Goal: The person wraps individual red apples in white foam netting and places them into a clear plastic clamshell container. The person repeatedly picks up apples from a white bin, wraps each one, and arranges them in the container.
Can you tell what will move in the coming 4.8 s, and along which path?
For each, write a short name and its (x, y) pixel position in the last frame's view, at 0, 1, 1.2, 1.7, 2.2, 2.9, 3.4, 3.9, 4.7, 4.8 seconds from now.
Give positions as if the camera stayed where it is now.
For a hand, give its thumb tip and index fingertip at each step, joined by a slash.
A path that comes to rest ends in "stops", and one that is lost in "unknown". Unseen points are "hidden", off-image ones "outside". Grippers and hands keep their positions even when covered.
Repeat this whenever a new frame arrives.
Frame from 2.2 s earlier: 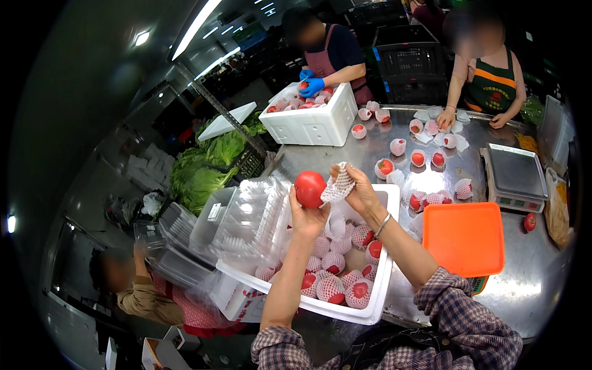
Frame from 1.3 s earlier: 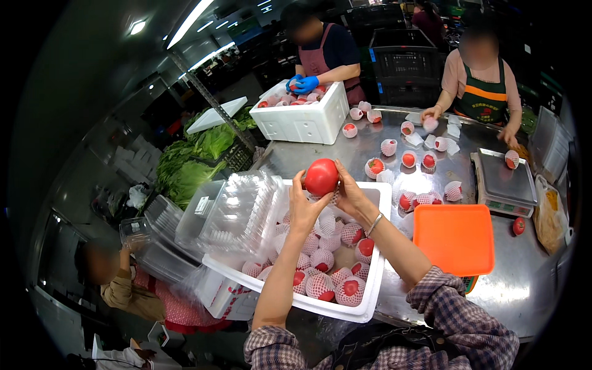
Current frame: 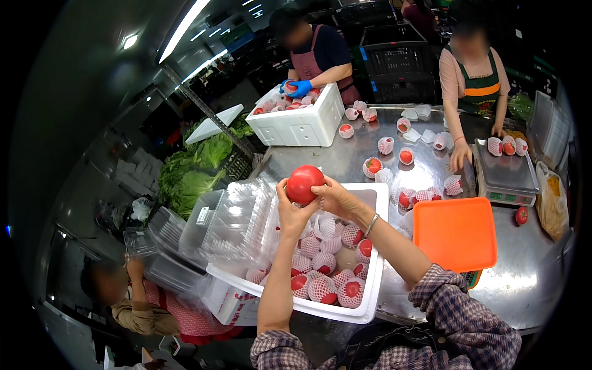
red tomato: (305, 184) (304, 186) (307, 187) (301, 193) (315, 184) (322, 176) (313, 186) (311, 192) (315, 188) (316, 189)
white foam net sleeve: hidden (321, 168) (317, 166) (317, 174) (312, 206) (310, 201) (314, 209) stops
left hand: (321, 196)/(292, 180) (314, 193)/(296, 179) (316, 196)/(296, 180) (293, 185)/(296, 188) (298, 188)/(315, 189) (292, 189)/(298, 186) (299, 187)/(297, 185) (305, 190)/(300, 186) (295, 185)/(298, 186) (296, 186)/(298, 186)
right hand: (315, 185)/(304, 176) (328, 169)/(318, 166) (311, 188)/(318, 167) (300, 214)/(312, 172) (333, 177)/(311, 179) (341, 160)/(312, 171) (329, 173)/(309, 181) (322, 179)/(307, 188) (329, 173)/(308, 182) (330, 173)/(308, 183)

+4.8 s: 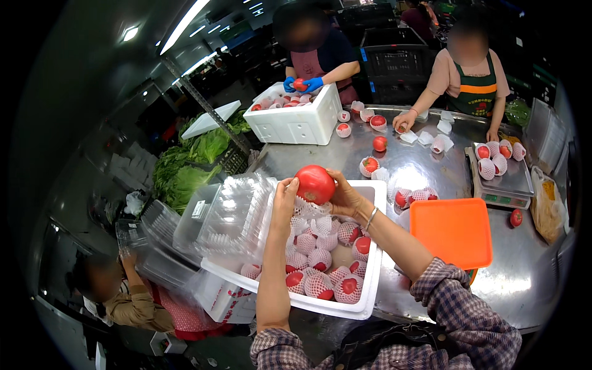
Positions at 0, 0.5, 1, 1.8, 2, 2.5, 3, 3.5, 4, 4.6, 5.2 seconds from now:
red tomato: (314, 184) (309, 192) (310, 190) (312, 189) (308, 191) (311, 187) (314, 182) (310, 187) (253, 241) outside hidden
left hand: (295, 180)/(297, 181) (313, 193)/(303, 181) (312, 187)/(304, 181) (300, 186)/(301, 181) (308, 192)/(303, 179) (317, 197)/(305, 175) (315, 190)/(301, 178) (316, 198)/(298, 179) (268, 241)/(238, 227) unknown
right hand: (329, 168)/(306, 178) (321, 178)/(303, 187) (322, 173)/(304, 185) (321, 177)/(305, 183) (319, 182)/(305, 183) (323, 176)/(308, 181) (323, 171)/(311, 175) (318, 179)/(309, 182) (309, 217)/(318, 218) (320, 232)/(315, 227) (306, 208)/(307, 204)

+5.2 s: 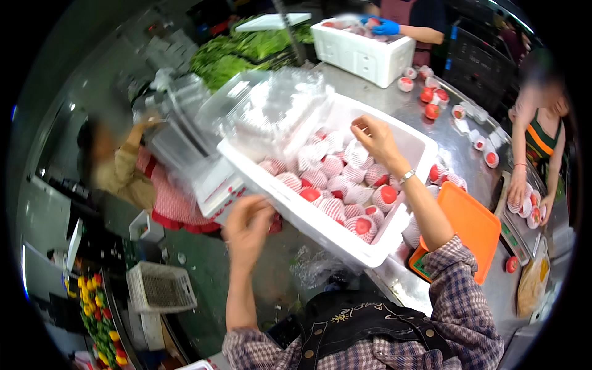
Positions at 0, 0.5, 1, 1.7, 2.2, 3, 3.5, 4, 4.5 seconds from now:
small red tomato: hidden hidden hidden (357, 109) (365, 125) (357, 112) (354, 111) (370, 111) (365, 116)
white foam net sleeve: hidden hidden hidden (354, 104) (368, 117) (380, 116) (373, 114) (364, 125) (365, 112)
left hand: (263, 214)/(260, 202) (360, 177)/(364, 169) (369, 188)/(377, 180) (366, 125)/(348, 93) (377, 133)/(358, 101) (349, 99)/(360, 103) (367, 121)/(345, 93) (348, 101)/(365, 108) (349, 108)/(348, 106)
right hand: (353, 129)/(355, 126) (359, 127)/(359, 127) (355, 129)/(356, 129) (367, 109)/(371, 102) (380, 110)/(375, 114) (404, 103)/(393, 101) (376, 109)/(370, 109) (394, 103)/(373, 102) (382, 109)/(370, 103)

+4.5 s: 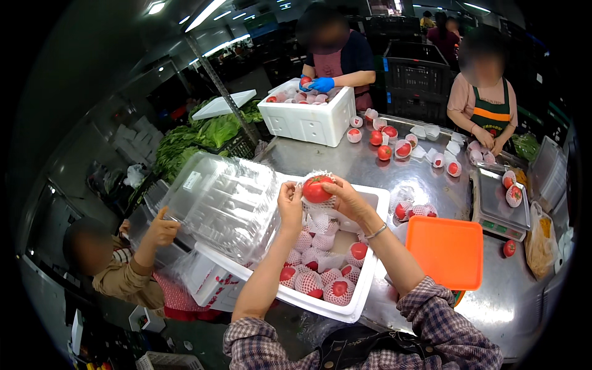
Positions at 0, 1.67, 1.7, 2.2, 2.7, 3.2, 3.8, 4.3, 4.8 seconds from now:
small red tomato: (317, 189) hidden hidden (396, 167) stops
white foam net sleeve: (317, 185) hidden hidden (396, 167) stops
red tomato: (359, 252) hidden hidden hidden (326, 191) (316, 188) (305, 185) (299, 189) (316, 197)
white foam net sleeve: (356, 256) hidden hidden hidden (318, 187) (328, 183) (337, 176) (358, 166) (321, 176)
left hand: (300, 187)/(300, 185) (330, 225)/(328, 220) (331, 225)/(329, 220) (326, 213)/(322, 203) (331, 202)/(316, 178) (314, 187)/(305, 181) (283, 178)/(309, 179) (278, 179)/(308, 184) (297, 181)/(323, 192)
right hand: (326, 183)/(317, 179) (365, 254)/(358, 246) (365, 254)/(358, 247) (346, 241)/(339, 226) (333, 185)/(333, 189) (333, 169)/(333, 181) (349, 169)/(344, 166) (363, 167)/(361, 159) (320, 198)/(317, 190)

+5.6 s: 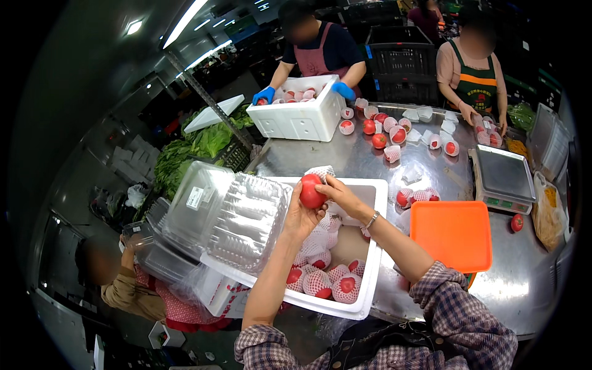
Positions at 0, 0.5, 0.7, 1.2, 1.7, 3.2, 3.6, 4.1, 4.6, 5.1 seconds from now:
red tomato: (312, 191) (312, 192) (312, 191) (311, 188) (311, 184) (327, 189) (316, 198) (343, 163) (409, 178) (415, 174)
white foam net sleeve: (320, 173) (321, 173) (320, 172) (332, 163) (322, 170) (317, 201) (312, 185) (340, 156) (407, 178) (413, 176)
left hand: (296, 181)/(320, 186) (296, 182)/(319, 184) (299, 183)/(319, 182) (327, 197)/(298, 174) (323, 198)/(291, 174) (305, 188)/(320, 185) (297, 191)/(295, 190) (325, 199)/(321, 189) (326, 235)/(327, 224) (322, 201)/(316, 191)
right hand: (316, 187)/(316, 186) (314, 190)/(317, 188) (314, 189)/(316, 187) (338, 164)/(332, 166) (315, 192)/(316, 175) (342, 179)/(319, 179) (317, 197)/(315, 181) (340, 170)/(355, 144) (402, 172)/(403, 155) (325, 296)/(304, 277)

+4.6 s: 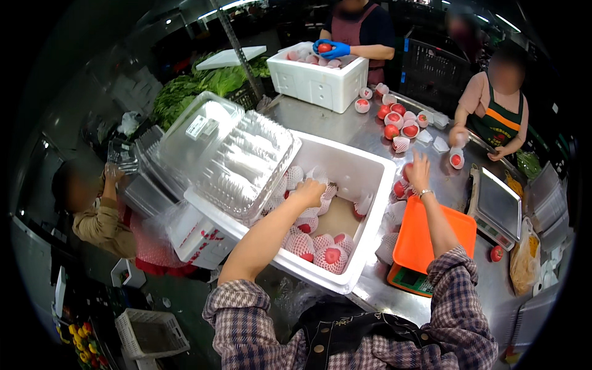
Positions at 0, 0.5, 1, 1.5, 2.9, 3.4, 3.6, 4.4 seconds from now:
large red tomato: (301, 250) (300, 243) (299, 237) (323, 191) (327, 150) (323, 142) (324, 146) (345, 148)
white foam net sleeve: (299, 246) (300, 239) (300, 233) (325, 184) (353, 144) (378, 132) (353, 135) (346, 129)
left hand: (316, 203)/(319, 192) (324, 165)/(321, 154) (325, 171)/(323, 159) (316, 151)/(313, 144) (307, 135)/(333, 145) (326, 147)/(320, 138) (337, 164)/(310, 130) (303, 138)/(308, 131)
right hand: (405, 163)/(410, 148) (303, 264)/(285, 239) (289, 264)/(280, 232) (320, 197)/(321, 176) (375, 131)/(363, 126) (370, 132)/(366, 137) (338, 143)/(346, 149) (364, 147)/(336, 137)

